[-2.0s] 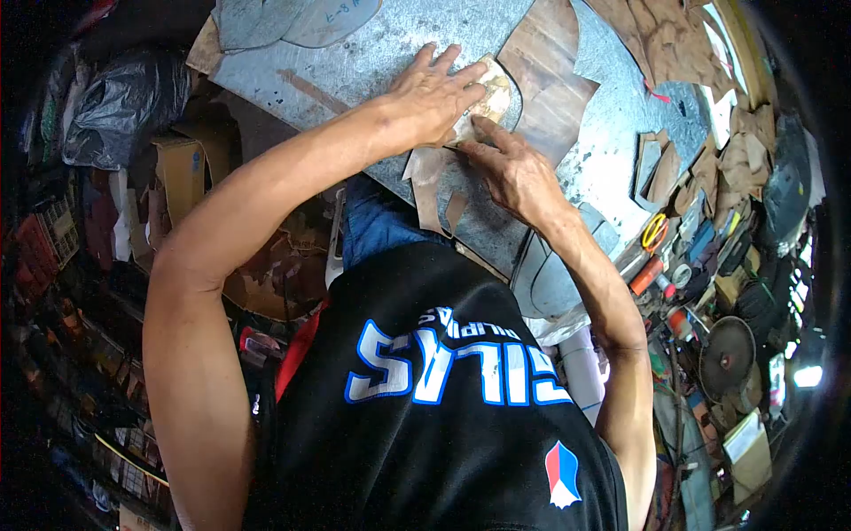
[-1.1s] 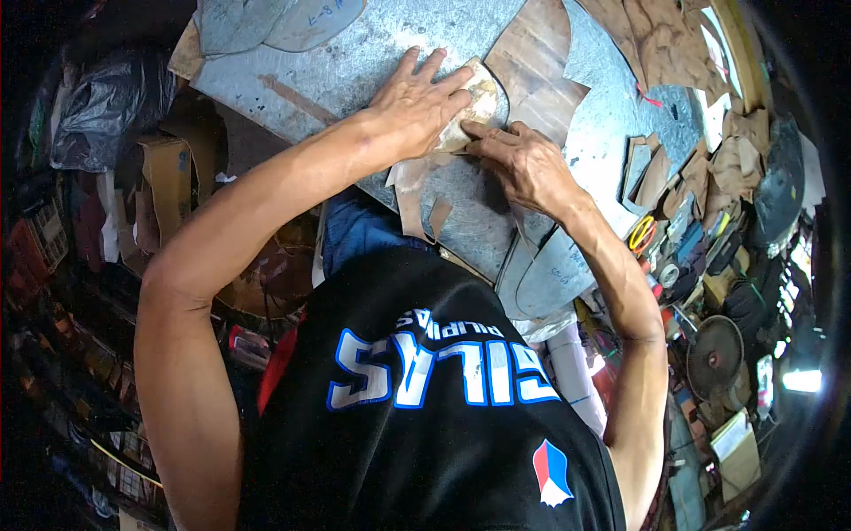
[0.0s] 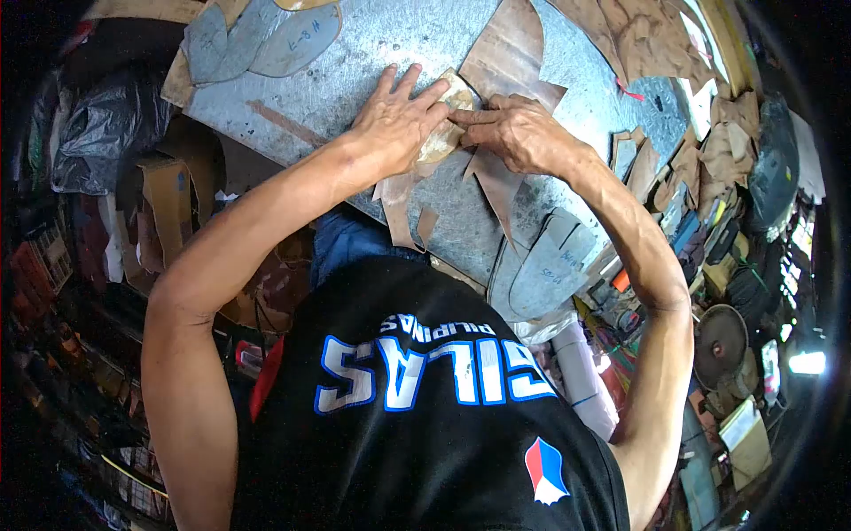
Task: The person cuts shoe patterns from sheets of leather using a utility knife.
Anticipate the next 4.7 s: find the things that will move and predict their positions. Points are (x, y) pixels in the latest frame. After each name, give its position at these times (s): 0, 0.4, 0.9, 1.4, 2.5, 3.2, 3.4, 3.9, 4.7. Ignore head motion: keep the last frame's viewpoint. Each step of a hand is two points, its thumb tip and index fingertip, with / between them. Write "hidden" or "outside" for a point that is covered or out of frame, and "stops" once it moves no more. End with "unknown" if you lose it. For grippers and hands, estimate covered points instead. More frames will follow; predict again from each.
worn beige shoe pattern template: (447, 117) (446, 121) (442, 131) (516, 143) (651, 205) (445, 216) (441, 223) (477, 296) (456, 145)
utility knife: (487, 109) (524, 140) (463, 170) (546, 198) (625, 256) (461, 264) (460, 268) (499, 339) (486, 182)
large irregular brown leather piece: (511, 82) (511, 82) (511, 82) (511, 82) (511, 82) (511, 82) (511, 82) (463, 181) (457, 113)
narrow brown leather offcut: (396, 210) (396, 210) (396, 210) (396, 210) (315, 208) hidden hidden hidden hidden
cut brown leather shoe piece: hidden hidden (407, 138) hidden hidden (646, 174) stops
left hand: (411, 141)/(437, 106) (425, 137)/(444, 102) (448, 100)/(451, 88) (454, 146)/(461, 117) (259, 230)/(263, 219) (312, 178)/(312, 170) (390, 105)/(392, 91) (471, 90)/(487, 88) (405, 166)/(431, 108)
right hand: (496, 146)/(470, 138) (515, 148)/(512, 136) (477, 149)/(478, 136) (535, 177)/(535, 179) (644, 235)/(642, 230) (455, 244)/(460, 243) (451, 249)/(452, 250) (492, 320)/(494, 316) (470, 180)/(492, 162)

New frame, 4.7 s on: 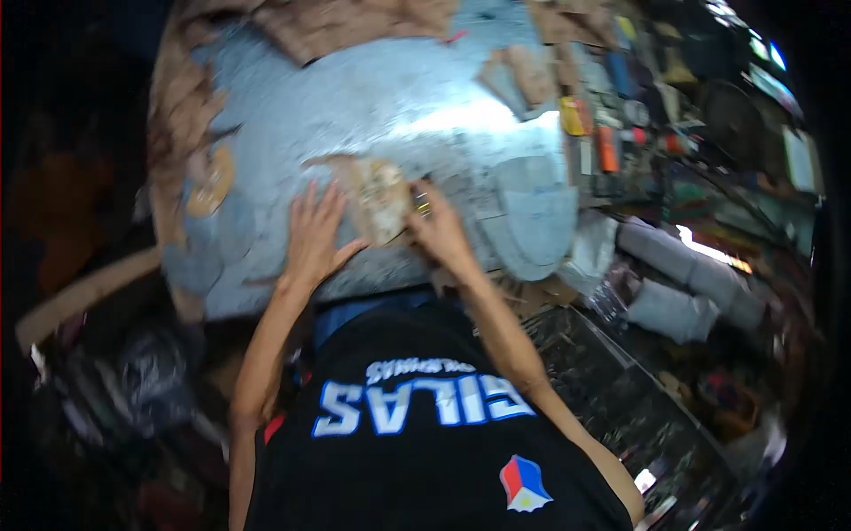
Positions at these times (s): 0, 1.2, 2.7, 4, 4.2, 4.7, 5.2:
worn beige shoe pattern template: (380, 200) (366, 195) stops
utility knife: (422, 203) (407, 217) (410, 212) (356, 219) (396, 231) (413, 210) (411, 209)
large irregular brown leather piece: (354, 186) (393, 226) stops
left hand: (363, 243)/(343, 195) (361, 222)/(344, 190) unknown
right hand: (409, 213)/(414, 187) (395, 222)/(396, 184) (395, 218)/(392, 179) (365, 231)/(360, 207) (390, 233)/(391, 206) (401, 216)/(402, 183) (401, 215)/(399, 180)

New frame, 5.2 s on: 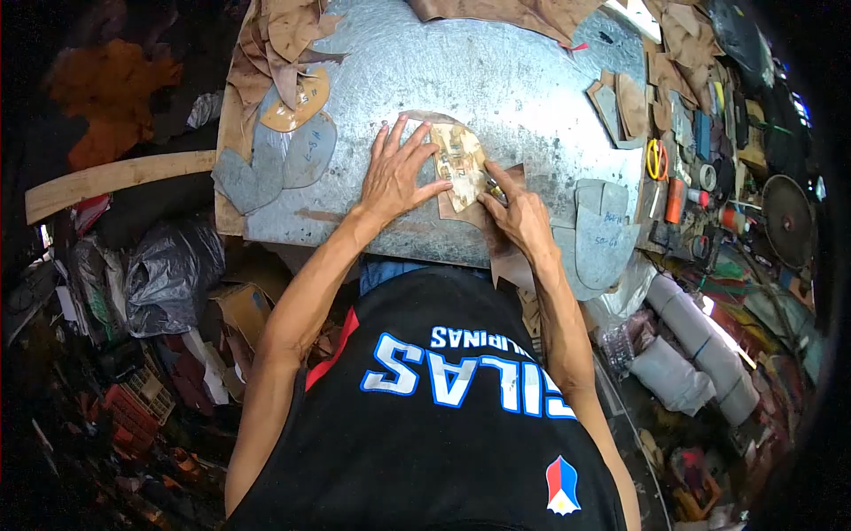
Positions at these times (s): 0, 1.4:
utility knife: (496, 192) (444, 164)
left hand: (447, 187)/(434, 148) (514, 185)/(484, 151)
right hand: (484, 196)/(492, 161) (443, 173)/(443, 161)

